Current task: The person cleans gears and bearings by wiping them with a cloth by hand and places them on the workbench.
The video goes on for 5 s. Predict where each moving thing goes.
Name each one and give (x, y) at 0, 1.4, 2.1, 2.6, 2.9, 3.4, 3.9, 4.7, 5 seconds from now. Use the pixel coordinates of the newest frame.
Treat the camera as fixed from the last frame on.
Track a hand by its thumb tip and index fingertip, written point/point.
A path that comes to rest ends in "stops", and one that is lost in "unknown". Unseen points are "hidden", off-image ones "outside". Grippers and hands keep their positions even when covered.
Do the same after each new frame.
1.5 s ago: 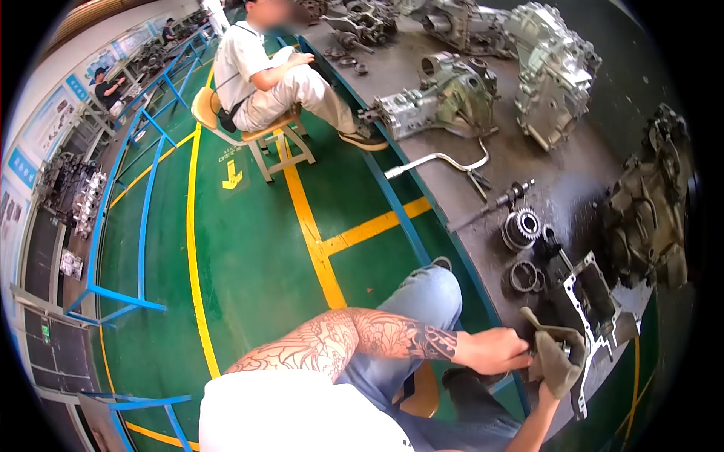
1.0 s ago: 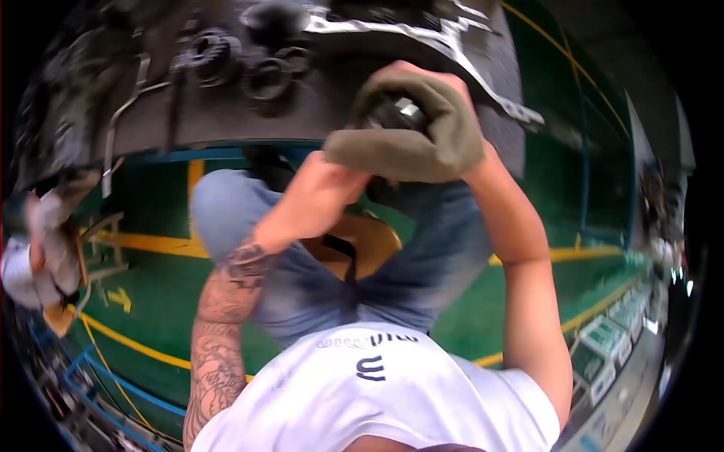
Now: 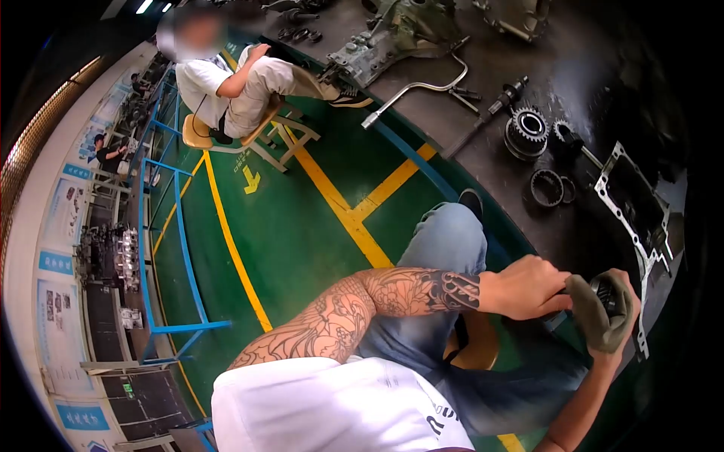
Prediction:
olive cloth: (600, 319) (576, 337) (573, 340) (580, 334) (580, 338) (592, 335) (604, 315) (604, 307) (602, 307)
short gear shaft with bearing: (594, 294) (579, 329) (575, 328) (581, 324) (578, 322) (581, 315) (572, 309) stops
left hand: (569, 305)/(561, 292) (562, 327)/(539, 345) (562, 333)/(558, 337) (563, 329)/(562, 334) (564, 330)/(561, 335) (560, 321)/(555, 328) (563, 311)/(558, 330) (567, 309)/(558, 326) (567, 307)/(558, 326)
right hand: (583, 293)/(597, 286) (577, 328)/(581, 309) (573, 327)/(579, 310) (574, 325)/(586, 303) (566, 326)/(580, 308) (576, 310)/(599, 289) (583, 311)/(605, 286) (584, 288)/(603, 289) (581, 287)/(600, 289)

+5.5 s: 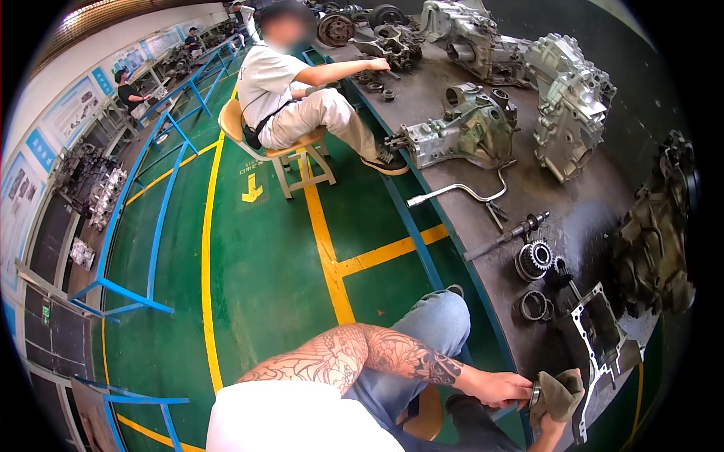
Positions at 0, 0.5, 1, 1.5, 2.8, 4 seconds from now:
olive cloth: (558, 395) (556, 399) (555, 393) (555, 394) (521, 435) (523, 420)
short gear shaft with bearing: (533, 394) (530, 398) (531, 387) (524, 391) (547, 360) (551, 348)
left hand: (531, 392)/(517, 406) (527, 399)/(511, 409) (526, 392)/(521, 383) (532, 385)/(518, 398) (542, 362)/(551, 356) (532, 300)/(534, 290)
right hand: (547, 380)/(555, 382) (544, 383)/(553, 389) (546, 378)/(554, 379) (547, 387)/(554, 382) (519, 423)/(531, 421) (516, 418)/(529, 402)

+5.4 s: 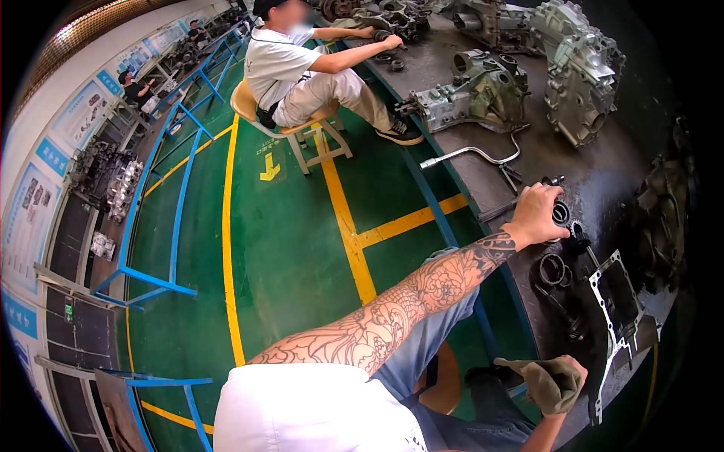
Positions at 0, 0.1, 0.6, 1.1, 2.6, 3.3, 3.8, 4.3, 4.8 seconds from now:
olive cloth: (547, 383) (548, 383) (549, 360) (582, 347) (580, 373) (581, 362) (578, 365) (554, 371) (523, 400)
helical gear with collar: (558, 212) (560, 210) (593, 233) (602, 284) (581, 348) (581, 332) (585, 334) (585, 344) (571, 383)
left hand: (565, 233)/(560, 196) (567, 230)/(561, 192) (590, 212)/(602, 215) (610, 280)/(618, 268) (581, 370)/(616, 322) (602, 313)/(620, 326) (591, 342)/(612, 329) (593, 330)/(617, 314) (502, 399)/(513, 396)
right hand: (541, 368)/(544, 365) (542, 367)/(544, 364) (576, 347)/(575, 330) (606, 364)/(602, 330) (573, 349)/(594, 322) (559, 347)/(594, 326) (563, 352)/(592, 330) (605, 336)/(602, 322) (564, 385)/(577, 380)

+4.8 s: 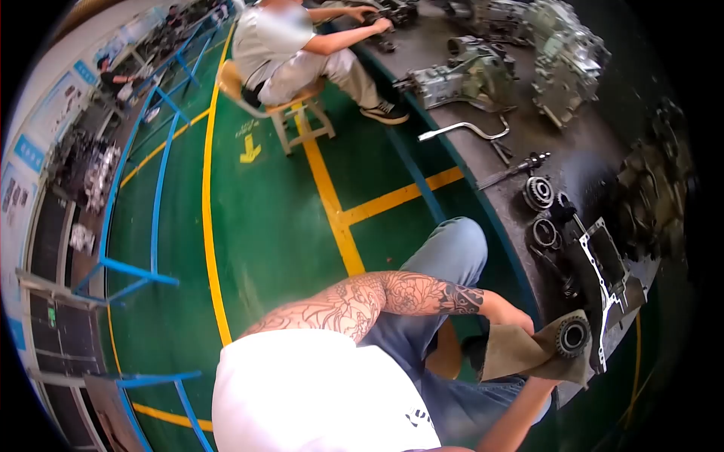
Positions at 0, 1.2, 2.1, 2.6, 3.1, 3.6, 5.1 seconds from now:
olive cloth: (532, 353) (471, 403) (428, 199) (360, 156) (292, 52) (445, 104) (459, 125)
helical gear with collar: (572, 336) (487, 416) (461, 235) (357, 120) (289, 32) (437, 63) hidden
left hand: (513, 352)/(522, 350) (480, 392)/(501, 371) (366, 151)/(402, 118) (384, 169)/(390, 163) (269, 80)/(279, 73) (439, 33)/(444, 28) (365, 84)/(373, 81)
right hand: (568, 336)/(578, 331) (484, 419)/(503, 402) (450, 222)/(457, 220) (357, 116)/(356, 128) (277, 39)/(288, 31) (460, 84)/(440, 90) (489, 106)/(469, 110)

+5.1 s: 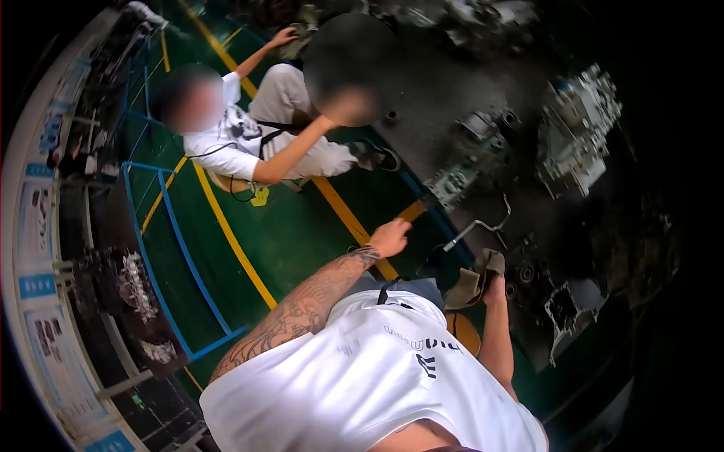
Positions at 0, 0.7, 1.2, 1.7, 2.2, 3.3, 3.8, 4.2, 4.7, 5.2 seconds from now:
olive cloth: (475, 280) (289, 182) (172, 192) (148, 179) (189, 116) (227, 86) (278, 98) (309, 119) (311, 134) (303, 137)
left hand: (404, 239)/(408, 227) (270, 305)/(268, 304) (198, 233)/(201, 233) (186, 256)/(187, 258) (170, 173)/(172, 174) (242, 42)/(247, 42) (298, 53)/(306, 51) (327, 77)/(338, 65) (329, 74)/(336, 64) (335, 81)/(341, 68)
right hand: (497, 259)/(483, 256) (301, 157)/(286, 156) (174, 178)/(168, 193) (153, 162)/(148, 167) (193, 109)/(196, 98) (216, 92)/(231, 91) (276, 100)/(289, 107) (317, 125)/(327, 124) (314, 130)/(325, 122) (306, 130)/(313, 126)

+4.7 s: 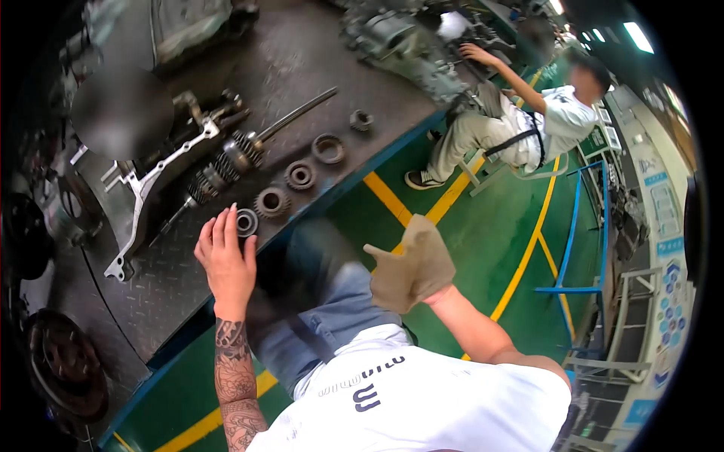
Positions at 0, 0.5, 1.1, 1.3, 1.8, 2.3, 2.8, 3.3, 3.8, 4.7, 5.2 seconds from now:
olive cloth: (409, 267) (395, 295) (381, 316) (377, 319) (363, 338) (376, 359) (394, 356) (373, 312) (374, 331) (376, 346) (376, 338)
small ball bearing: (244, 223) (246, 221) (365, 331) (368, 338) (354, 326) (375, 318) (387, 335) hidden hidden hidden (362, 343)
left hand: (251, 238)/(232, 207) (261, 231)/(233, 209) (386, 351)/(378, 336) (390, 359)/(386, 347) (379, 371)/(360, 351) (378, 373)/(373, 363) (406, 405)/(406, 396) (389, 354)/(388, 345) (368, 353)/(365, 345) (354, 362)/(372, 349) (375, 362)/(375, 354)
right hand: (391, 268)/(379, 242) (379, 293)/(379, 274) (378, 310)/(345, 313) (379, 314)/(348, 313) (376, 315)/(346, 322) (399, 306)/(369, 320) (418, 322)/(384, 335) (372, 313)/(352, 315) (370, 335)/(350, 333) (376, 355)/(368, 346) (369, 351)/(363, 342)

